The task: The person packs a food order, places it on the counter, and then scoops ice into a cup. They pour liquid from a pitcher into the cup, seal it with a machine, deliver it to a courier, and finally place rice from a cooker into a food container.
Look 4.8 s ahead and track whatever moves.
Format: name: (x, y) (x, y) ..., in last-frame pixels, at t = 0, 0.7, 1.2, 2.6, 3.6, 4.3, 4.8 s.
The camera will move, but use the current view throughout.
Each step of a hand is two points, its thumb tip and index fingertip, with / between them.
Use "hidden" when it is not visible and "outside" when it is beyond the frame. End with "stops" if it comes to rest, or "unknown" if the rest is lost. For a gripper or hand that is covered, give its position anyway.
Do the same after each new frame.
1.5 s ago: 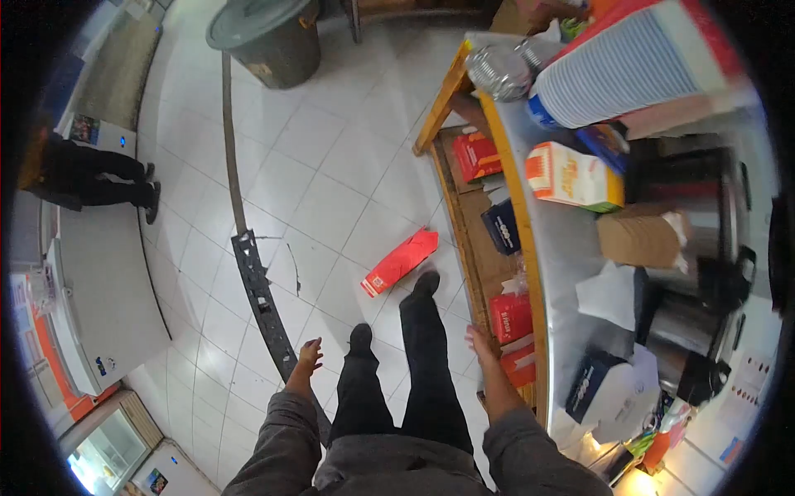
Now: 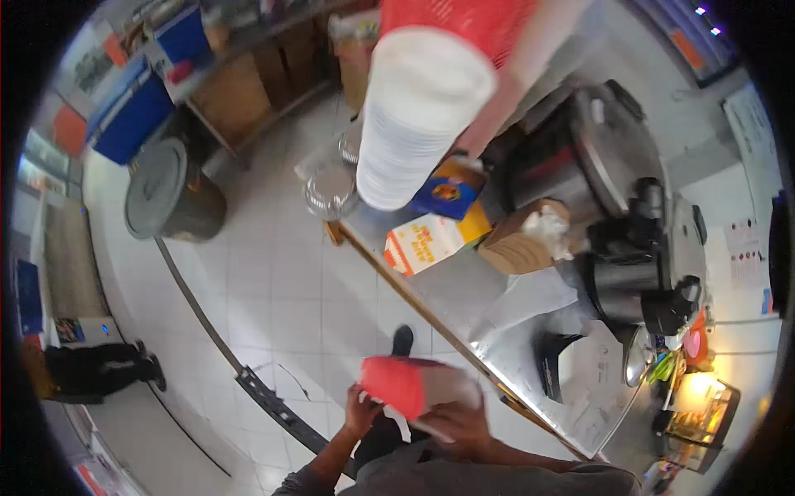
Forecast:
red paper food box: (416, 387) (526, 264) (540, 275) stops
stack of navy and white food boxes: (586, 370) (583, 367) (558, 376) (568, 320) stops
navy food box with white interior: hidden hidden hidden (630, 410) (596, 406) stops
large steel rice cooker lid: (681, 267) (681, 267) (681, 267) (681, 267) (720, 258) hidden hidden
left hand: (357, 386)/(364, 379) (470, 276)/(472, 278) (561, 422)/(606, 385) (617, 428)/(652, 388) unknown
right hand: (433, 433)/(420, 418) (591, 339)/(609, 345) (582, 411)/(574, 410) (642, 424)/(635, 423) (690, 364)/(692, 363) unknown

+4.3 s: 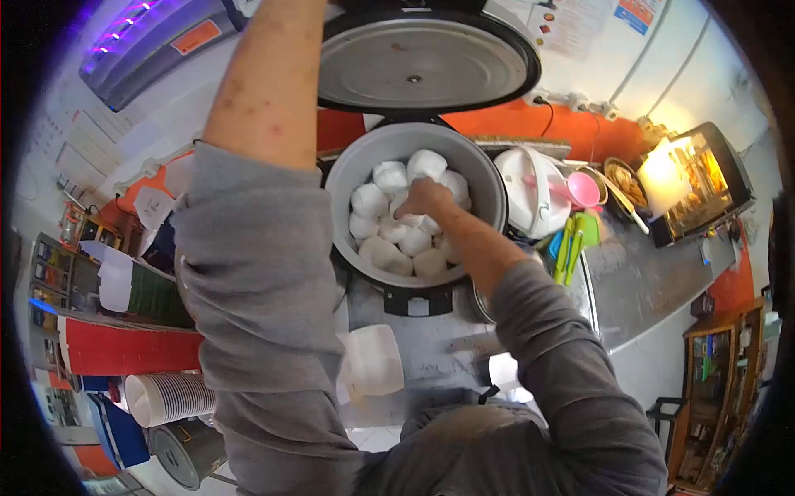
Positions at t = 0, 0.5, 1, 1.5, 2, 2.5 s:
navy food box with white interior: (504, 372) (504, 372) (504, 372) (504, 372) (504, 372) (496, 357)
navy food box with white interior: (578, 351) (578, 351) (578, 351) (578, 351) (578, 351) (593, 362)
large steel rice cooker lid: hidden hidden (413, 69) (419, 82) (434, 202) (434, 202)
paper-wrapped rice ball: hidden hidden hidden (426, 173) (590, 368) hidden

